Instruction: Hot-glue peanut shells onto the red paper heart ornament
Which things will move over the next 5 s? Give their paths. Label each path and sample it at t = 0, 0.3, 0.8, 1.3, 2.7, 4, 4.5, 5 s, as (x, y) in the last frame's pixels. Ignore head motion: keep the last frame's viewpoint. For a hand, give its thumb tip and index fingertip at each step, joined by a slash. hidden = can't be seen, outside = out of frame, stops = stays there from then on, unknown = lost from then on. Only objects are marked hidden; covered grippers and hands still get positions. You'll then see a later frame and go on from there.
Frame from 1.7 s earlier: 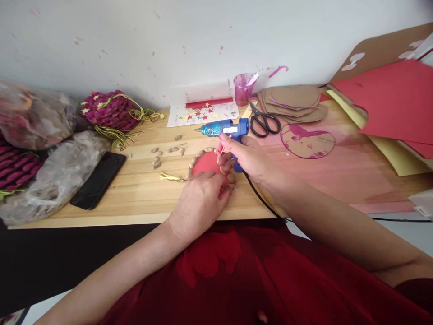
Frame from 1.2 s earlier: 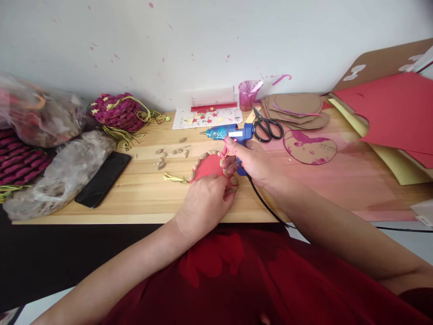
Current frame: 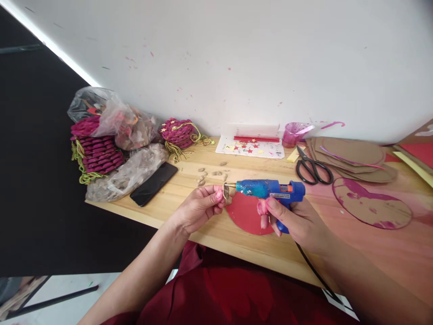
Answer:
blue hot glue gun: (272, 191) (271, 191) (271, 191) (271, 191) (266, 195) (266, 196) (264, 194) (279, 175)
peanut shell half: (226, 190) (226, 192) (226, 193) (225, 193) (219, 184) (217, 185) (216, 184) (257, 212)
left hand: (226, 194)/(222, 200) (226, 195)/(222, 200) (226, 195)/(221, 200) (225, 195)/(221, 199) (219, 188)/(214, 191) (217, 189)/(213, 193) (217, 190)/(213, 193) (258, 217)/(252, 212)
right hand: (265, 198)/(263, 213) (266, 198)/(264, 213) (264, 199)/(264, 215) (263, 197)/(264, 215) (260, 205)/(261, 220) (259, 205)/(261, 219) (258, 203)/(260, 215) (270, 175)/(267, 190)

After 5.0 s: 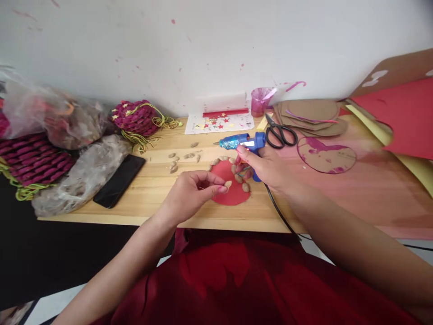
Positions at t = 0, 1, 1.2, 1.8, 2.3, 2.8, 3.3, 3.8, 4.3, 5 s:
blue hot glue gun: (245, 144) (237, 150) stops
left hand: (229, 189)/(224, 186) (242, 194)/(240, 199) (243, 193)/(238, 197) (245, 191)/(235, 196) (243, 190)/(235, 195) (231, 190)/(238, 191) (235, 196)/(241, 196) (235, 196)/(240, 199) (234, 196)/(240, 199) (223, 210)/(247, 196)
right hand: (235, 145)/(237, 161) (228, 154)/(234, 170) (228, 155)/(233, 170) (228, 155)/(233, 170) (228, 155)/(233, 171) (229, 155)/(233, 170) (229, 155)/(229, 171) (230, 155)/(228, 172) (229, 155)/(229, 171) (228, 154)/(233, 170)

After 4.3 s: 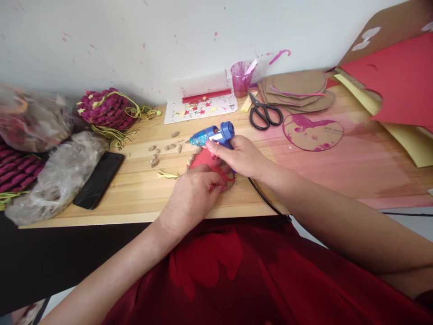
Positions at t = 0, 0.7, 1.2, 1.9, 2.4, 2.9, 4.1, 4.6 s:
left hand: (219, 184)/(225, 186) (207, 199)/(231, 183) (219, 198)/(230, 180) (221, 199)/(230, 180) (221, 199)/(230, 179) (220, 198)/(230, 180) (220, 199)/(230, 179) (218, 195)/(231, 180)

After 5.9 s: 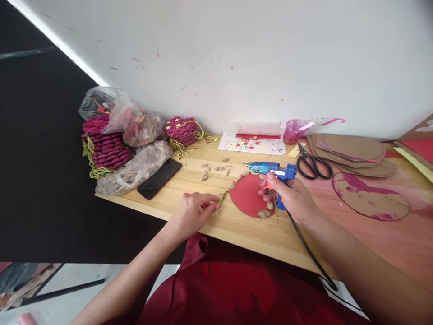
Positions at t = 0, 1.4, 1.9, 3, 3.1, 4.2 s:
blue hot glue gun: (275, 171) (281, 167) (283, 165) (281, 178) stops
peanut shell half: (226, 160) (226, 160) (226, 159) (230, 170) (230, 171) (233, 174)
left hand: (215, 203)/(218, 201) (221, 159)/(225, 160) (221, 159)/(225, 163) (229, 176)/(223, 176) (228, 176)/(223, 178) (231, 178)/(226, 180)
right hand: (267, 173)/(264, 186) (272, 169)/(268, 182) (274, 166)/(269, 180) (276, 182)/(264, 196) (275, 185)/(265, 199) (269, 187)/(266, 204)

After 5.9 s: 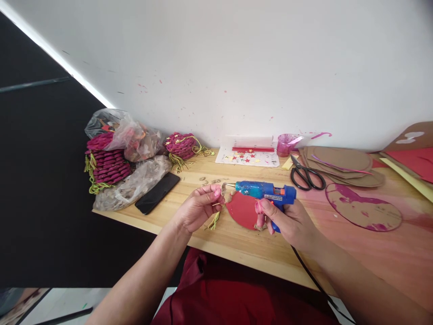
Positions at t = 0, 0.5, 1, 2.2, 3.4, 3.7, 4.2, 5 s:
peanut shell half: (224, 189) (221, 185) (222, 185) (219, 185) (248, 223) stops
left hand: (222, 193)/(220, 193) (221, 190)/(215, 191) (221, 190)/(217, 190) (219, 191)/(215, 191) (241, 218)/(249, 224) stops
right hand: (259, 201)/(260, 219) (258, 207)/(257, 218) (258, 207)/(257, 216) (256, 207)/(257, 217) (257, 188)/(257, 204) (256, 189)/(260, 207) stops

